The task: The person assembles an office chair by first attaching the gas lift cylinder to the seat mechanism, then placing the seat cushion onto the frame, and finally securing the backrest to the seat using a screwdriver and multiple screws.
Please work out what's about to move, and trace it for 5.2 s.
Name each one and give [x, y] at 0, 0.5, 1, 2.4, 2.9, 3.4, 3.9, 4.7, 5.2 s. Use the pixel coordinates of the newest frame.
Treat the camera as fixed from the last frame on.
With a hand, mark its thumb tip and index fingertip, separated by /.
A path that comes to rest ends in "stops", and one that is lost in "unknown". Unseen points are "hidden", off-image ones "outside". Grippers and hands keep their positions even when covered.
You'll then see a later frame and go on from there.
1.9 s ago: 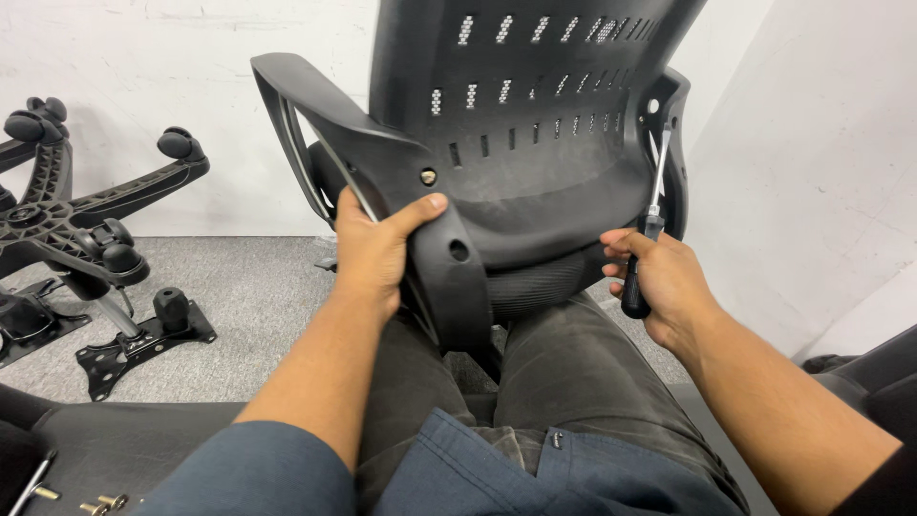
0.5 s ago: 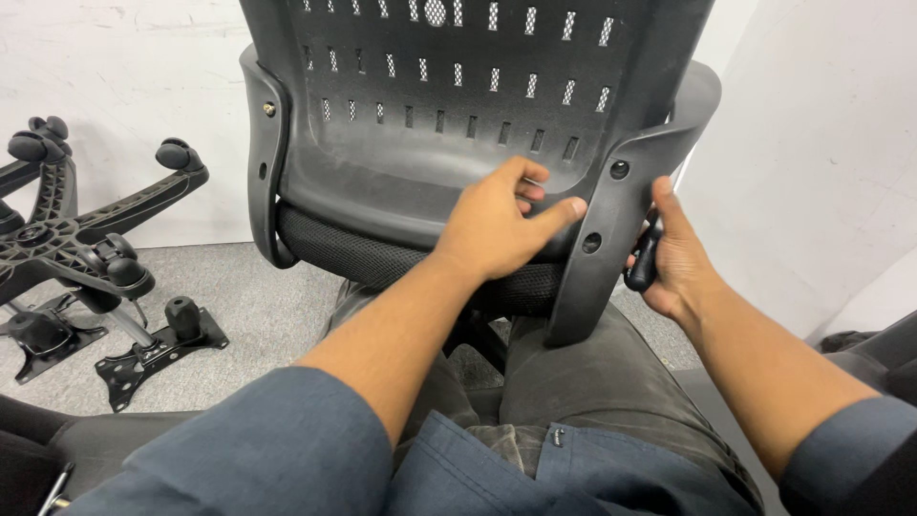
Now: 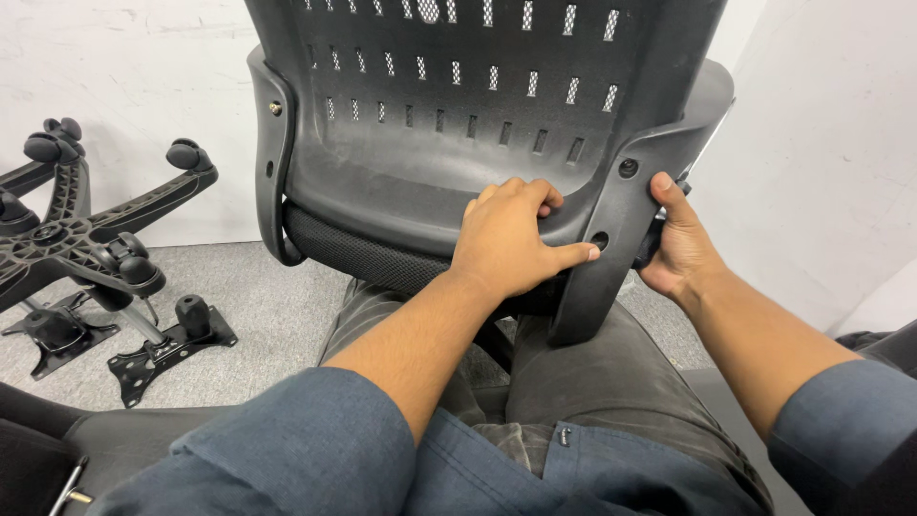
black office chair seat with backrest and armrests: [458, 151] [457, 153] [463, 154] [499, 150] [501, 156] [494, 163] stops
black-handled screwdriver: [673, 201] [682, 190] [682, 206] [667, 158] [621, 179] [523, 225] [512, 233] [530, 234] [544, 239]
brass screw: [274, 107] [274, 107] [274, 107] [274, 107] [274, 107] [274, 107] [422, 175] [432, 180] [455, 182]
left hand: [594, 257]/[555, 207] [566, 238]/[533, 216] [503, 240]/[481, 212] [307, 172]/[273, 193] [370, 193]/[356, 200] [402, 172]/[353, 152] [419, 178]/[359, 153] [435, 181]/[361, 163] [454, 179]/[376, 172]
right hand: [662, 176]/[622, 184] [658, 178]/[621, 185] [687, 166]/[666, 202] [634, 170]/[627, 185] [604, 192]/[614, 225] [536, 235]/[534, 259] [549, 243]/[531, 254] [568, 250]/[548, 256] [566, 259]/[552, 220]

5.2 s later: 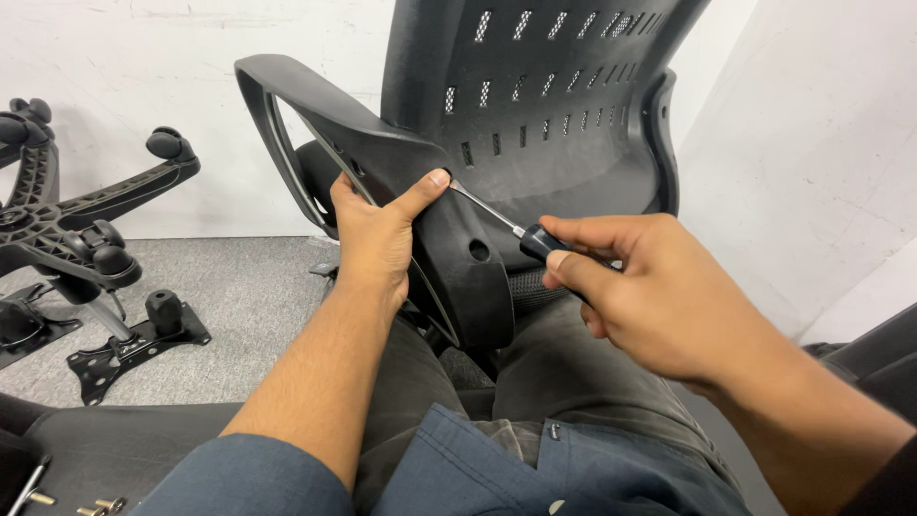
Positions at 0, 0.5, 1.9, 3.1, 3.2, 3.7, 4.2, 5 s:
black office chair seat with backrest and armrests: [481, 169] [483, 170] [479, 164] [483, 145] stops
black-handled screwdriver: [533, 239] [549, 230] [538, 227] [557, 194] [557, 194] [559, 194] [567, 179] [566, 182]
brass screw: [447, 178] [447, 177] [448, 174] [469, 153] stops
left hand: [443, 177]/[363, 166] [420, 160]/[376, 164] [427, 164]/[384, 165] [448, 143]/[407, 150] [449, 143]/[408, 150] [447, 147]/[405, 154] [459, 157]/[399, 150] [452, 155]/[400, 143]
right hand: [554, 260]/[541, 221] [563, 254]/[570, 225] [557, 239]/[545, 220] [578, 220]/[571, 182] [574, 218]/[567, 180] [570, 218]/[567, 182] [586, 203]/[584, 175] [583, 203]/[571, 167]

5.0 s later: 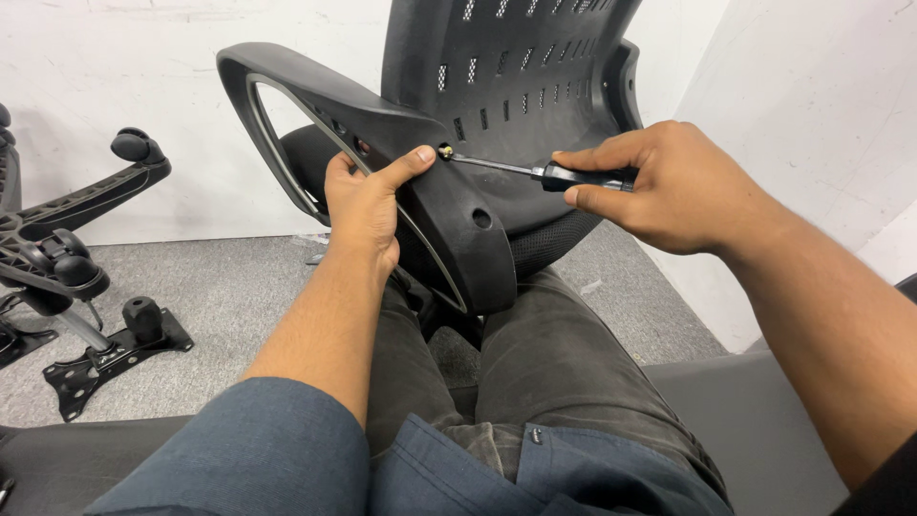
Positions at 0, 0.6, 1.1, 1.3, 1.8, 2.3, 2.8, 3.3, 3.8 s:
black-handled screwdriver: [547, 176] [545, 188] [545, 187] [541, 186] [553, 195] [542, 188] [552, 186] [540, 191] [539, 186]
left hand: [431, 153]/[379, 143] [433, 156]/[380, 148] [432, 156]/[382, 150] [433, 156]/[382, 148] [437, 159]/[380, 153] [445, 171]/[371, 149] [446, 172]/[371, 154] [438, 170]/[364, 152] [438, 169]/[364, 154]
right hand: [566, 197]/[552, 161] [562, 209]/[564, 187] [568, 208]/[564, 193] [567, 204]/[566, 181] [565, 215]/[568, 199] [575, 189]/[553, 184] [574, 215]/[577, 194] [564, 181]/[558, 213] [565, 212]/[564, 185]

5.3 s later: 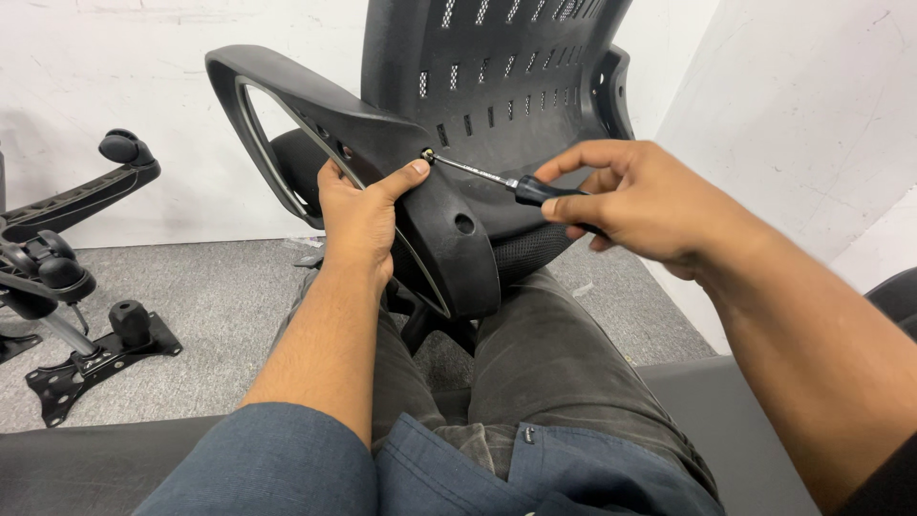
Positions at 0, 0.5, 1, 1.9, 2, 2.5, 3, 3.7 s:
right hand: [550, 210]/[542, 187] [545, 194]/[537, 167] [545, 207]/[534, 175] [549, 208]/[541, 189] [563, 200]/[555, 174] [553, 180]/[548, 211] [555, 195]/[544, 162] [544, 171]/[553, 203]

